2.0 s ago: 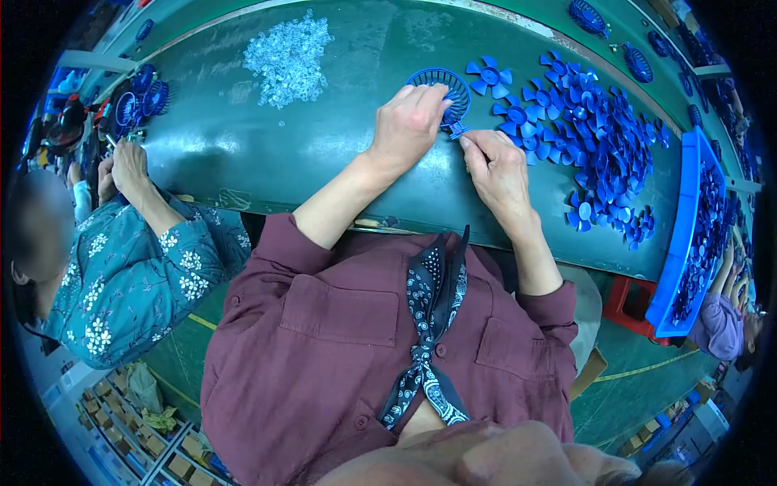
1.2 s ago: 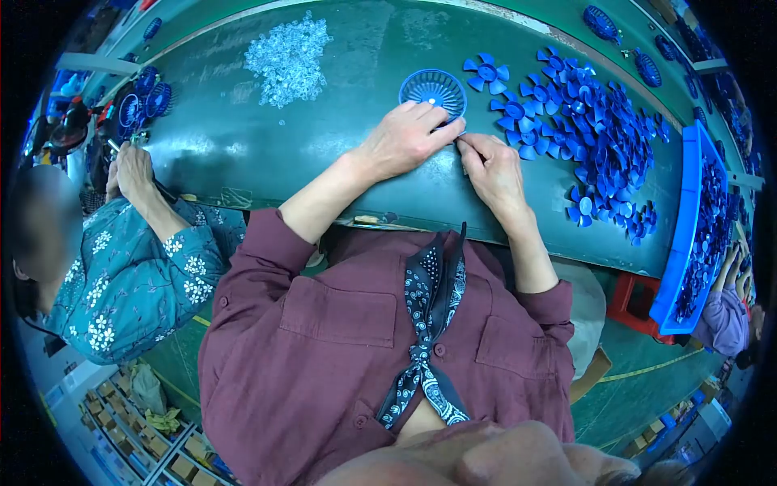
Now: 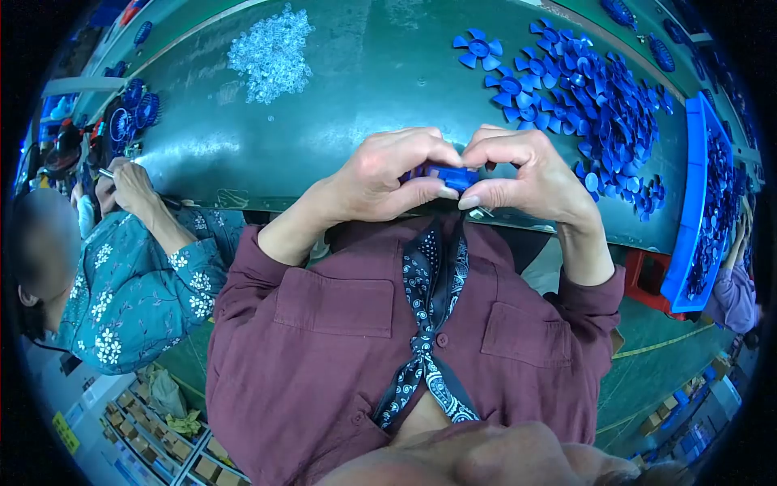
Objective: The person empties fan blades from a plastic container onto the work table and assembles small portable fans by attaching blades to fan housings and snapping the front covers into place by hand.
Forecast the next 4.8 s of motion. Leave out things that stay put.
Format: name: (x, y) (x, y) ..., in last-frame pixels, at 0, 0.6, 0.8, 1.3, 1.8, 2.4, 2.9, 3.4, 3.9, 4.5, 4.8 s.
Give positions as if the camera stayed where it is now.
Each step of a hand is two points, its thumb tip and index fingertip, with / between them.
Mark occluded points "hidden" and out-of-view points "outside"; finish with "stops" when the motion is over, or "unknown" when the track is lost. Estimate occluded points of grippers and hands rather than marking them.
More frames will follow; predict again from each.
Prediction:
blue fan housing with wired circuit board: (437, 177) (446, 196) (426, 176) (420, 179) (424, 176) (421, 170) (425, 166) (406, 136) (402, 142) stops
left hand: (445, 194)/(461, 175) (448, 207)/(459, 192) (436, 175)/(446, 162) (425, 170)/(434, 157) (423, 152)/(437, 146) (413, 117)/(424, 114) (415, 113)/(427, 112) (393, 93)/(397, 90) (376, 120)/(377, 106) (400, 168)/(402, 145) (398, 170)/(400, 148)
right hand: (466, 211)/(465, 179) (459, 222)/(466, 189) (467, 201)/(484, 149) (467, 178)/(478, 175) (470, 161)/(482, 157) (454, 136)/(460, 118) (462, 123)/(468, 114) (424, 170)/(418, 129) (418, 163)/(405, 122) (460, 160)/(465, 136) (466, 157)/(468, 144)

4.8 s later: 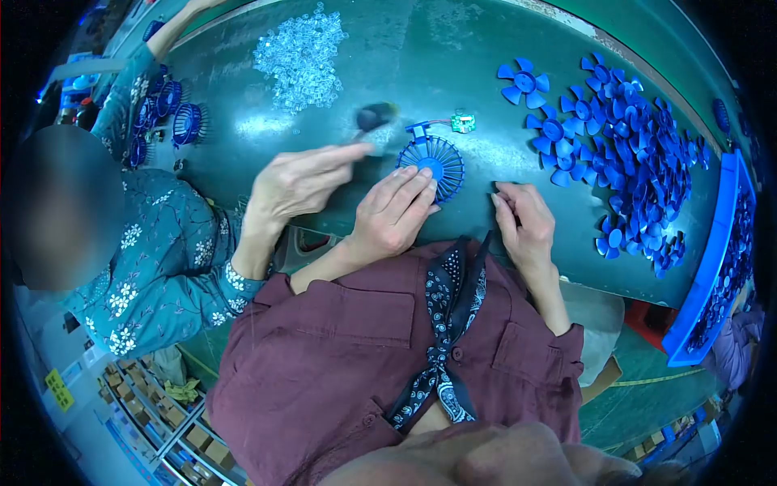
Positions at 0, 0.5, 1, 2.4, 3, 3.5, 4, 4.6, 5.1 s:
blue fan housing with wired circuit board: (430, 169) (431, 172) (445, 197) stops
blue fan housing with wired circuit board: hidden hidden outside (460, 69) (499, 142) (510, 145) (587, 7) (674, 65) (674, 65)
blue plastic fan blade: (550, 129) (550, 129) (552, 132) (512, 181) (519, 217) (480, 246) outside outside outside
blue plastic fan blade: (523, 83) (523, 83) (523, 83) (523, 83) (523, 83) (523, 83) (523, 83) (518, 100) (522, 120)
left hand: (427, 205)/(433, 187) (431, 211)/(434, 192) (464, 195)/(448, 193) (442, 54)/(461, 69) (480, 107)/(507, 121) (505, 156)/(499, 127) outside outside outside
right hand: (498, 201)/(501, 189) (498, 204)/(503, 195) (546, 168)/(556, 147) (504, 185)/(524, 166) (515, 187)/(539, 162) (513, 172)/(544, 127) (595, 27)/(587, 30) (520, 112)/(528, 96) (524, 136)/(531, 113)

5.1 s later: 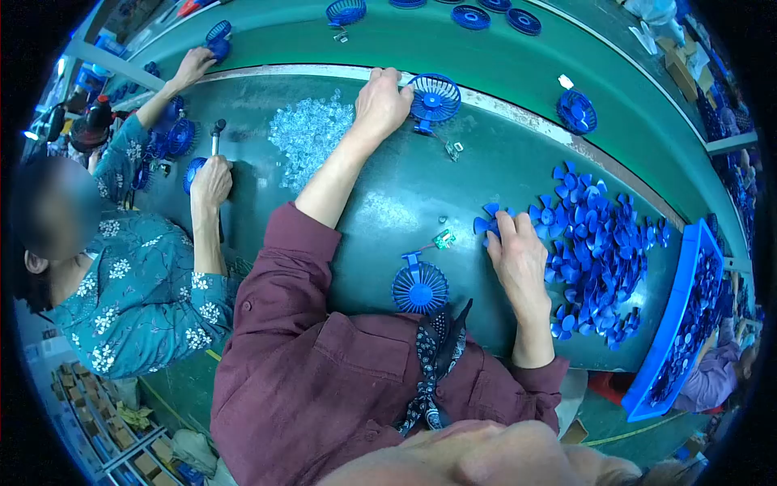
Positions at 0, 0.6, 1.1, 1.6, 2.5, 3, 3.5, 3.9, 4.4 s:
blue fan housing with wired circuit board: (433, 98) (448, 102) (295, 182) hidden hidden (200, 112) stops
blue fan housing with wired circuit board: (346, 11) (346, 11) (346, 11) (346, 11) (463, 53) (494, 163) (490, 232) (496, 252) (482, 241)
blue plastic fan blade: (493, 225) (492, 223) (491, 222) (494, 219) (489, 222) (493, 236) (506, 256) (499, 250) (486, 241)
left hand: (410, 84)/(397, 78) (421, 89)/(421, 85) (268, 172)/(267, 172) (260, 137)/(254, 133) (455, 34)/(452, 43) (488, 137)/(493, 151) (491, 206)/(496, 221) (502, 251)/(504, 239) (479, 244)/(478, 225)

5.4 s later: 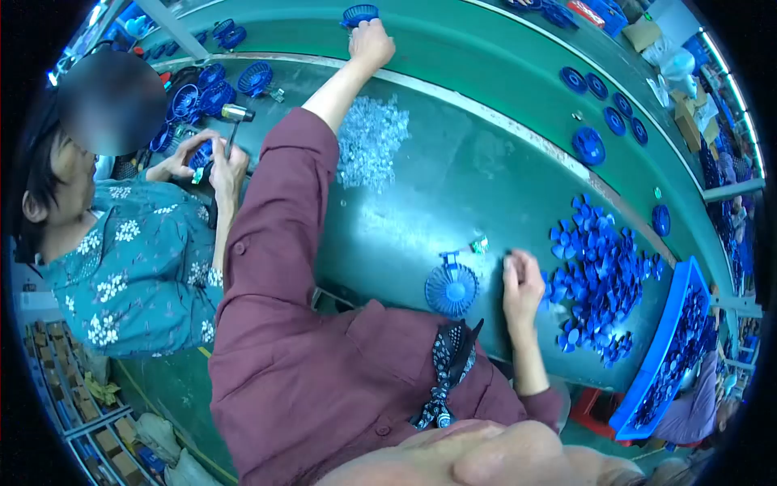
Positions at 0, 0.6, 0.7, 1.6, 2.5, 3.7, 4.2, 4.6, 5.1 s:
blue fan housing with wired circuit board: (359, 16) (261, 67) (312, 35) (484, 154) stops
blue fan housing with wired circuit board: hidden (374, 15) (374, 15) hidden (505, 158) (488, 225) (489, 237) (473, 240) (536, 206)
blue plastic fan blade: hidden hidden hidden (565, 232) hidden (531, 255) (490, 237) (475, 241) (536, 205)
left hand: (391, 38)/(377, 23) (296, 51)/(295, 50) (337, 46)/(340, 40) (368, 19)/(361, 23) (497, 140)/(502, 148) (501, 209)/(501, 208) (505, 228)/(504, 221) (507, 236)/(505, 220) (484, 180)/(482, 158)
right hand: (509, 264)/(513, 256) (505, 261)/(509, 254) (506, 261)/(510, 253) (505, 262)/(509, 254) (553, 240)/(559, 224) (536, 260)/(548, 242) (497, 244)/(509, 222) (506, 254)/(537, 222) (547, 204)/(552, 208)

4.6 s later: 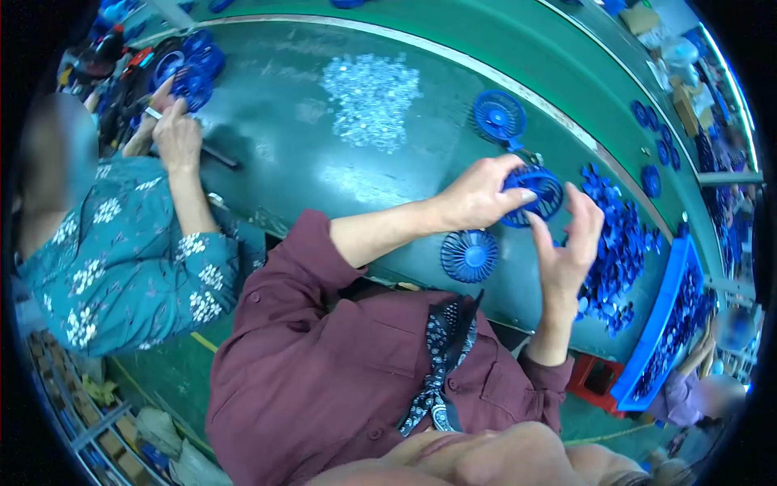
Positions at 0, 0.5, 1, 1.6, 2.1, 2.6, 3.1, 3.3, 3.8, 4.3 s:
blue fan housing with wired circuit board: (498, 117) (498, 117) (497, 138) (506, 144) (501, 149) (487, 157) (465, 109) (465, 112) (475, 134) (471, 158)
blue fan housing with wired circuit board: (531, 196) (580, 166) (642, 163) stops
blue plastic fan blade: (532, 197) (579, 166) (641, 163) stops
left hand: (533, 199)/(528, 183) (506, 141)/(502, 119) (495, 144)/(496, 138) (500, 134)/(489, 120) (503, 126)/(493, 124) (497, 133)/(495, 132) (467, 81)/(469, 85) (471, 84)/(471, 85) (486, 110)/(484, 110) (500, 140)/(501, 152)
right hand: (532, 218)/(565, 186) (566, 170)/(570, 174) (521, 165)/(512, 167) (531, 158)/(525, 158) (532, 163)/(524, 163) (527, 158)/(518, 167) (478, 163)/(474, 164) (441, 148)/(438, 144) (532, 138)/(520, 141) (538, 179)/(544, 156)

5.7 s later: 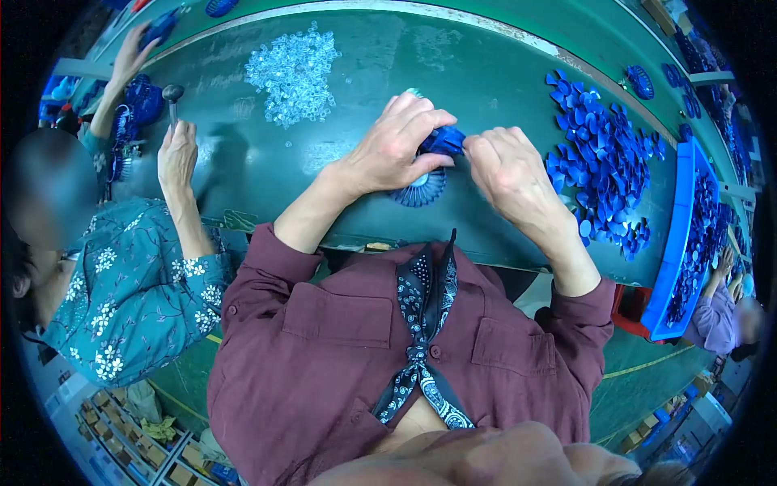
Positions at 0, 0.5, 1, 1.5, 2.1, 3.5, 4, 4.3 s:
blue fan housing with wired circuit board: (442, 143) (446, 82) (465, 95) (472, 106) (486, 110) (474, 116) (477, 121) (479, 121)
blue fan housing with wired circuit board: outside outside outside (498, 23) (498, 67) stops
blue fan housing with wired circuit board: (221, 5) (221, 5) (221, 5) (221, 5) (422, 4) (426, 38) stops
left hand: (445, 161)/(451, 122) (420, 149)/(410, 110) (435, 28)/(422, 6) (469, 21)/(466, 25) (404, 27)/(411, 2) (476, 159)/(477, 141) (475, 133)/(477, 122) (475, 136)/(479, 124)
right hand: (474, 159)/(478, 157) (481, 119)/(482, 114) (484, 148)/(484, 138) (482, 166)/(475, 145) (486, 172)/(490, 163) (488, 166)/(490, 154) (479, 182)/(482, 163) (493, 158)/(502, 140)

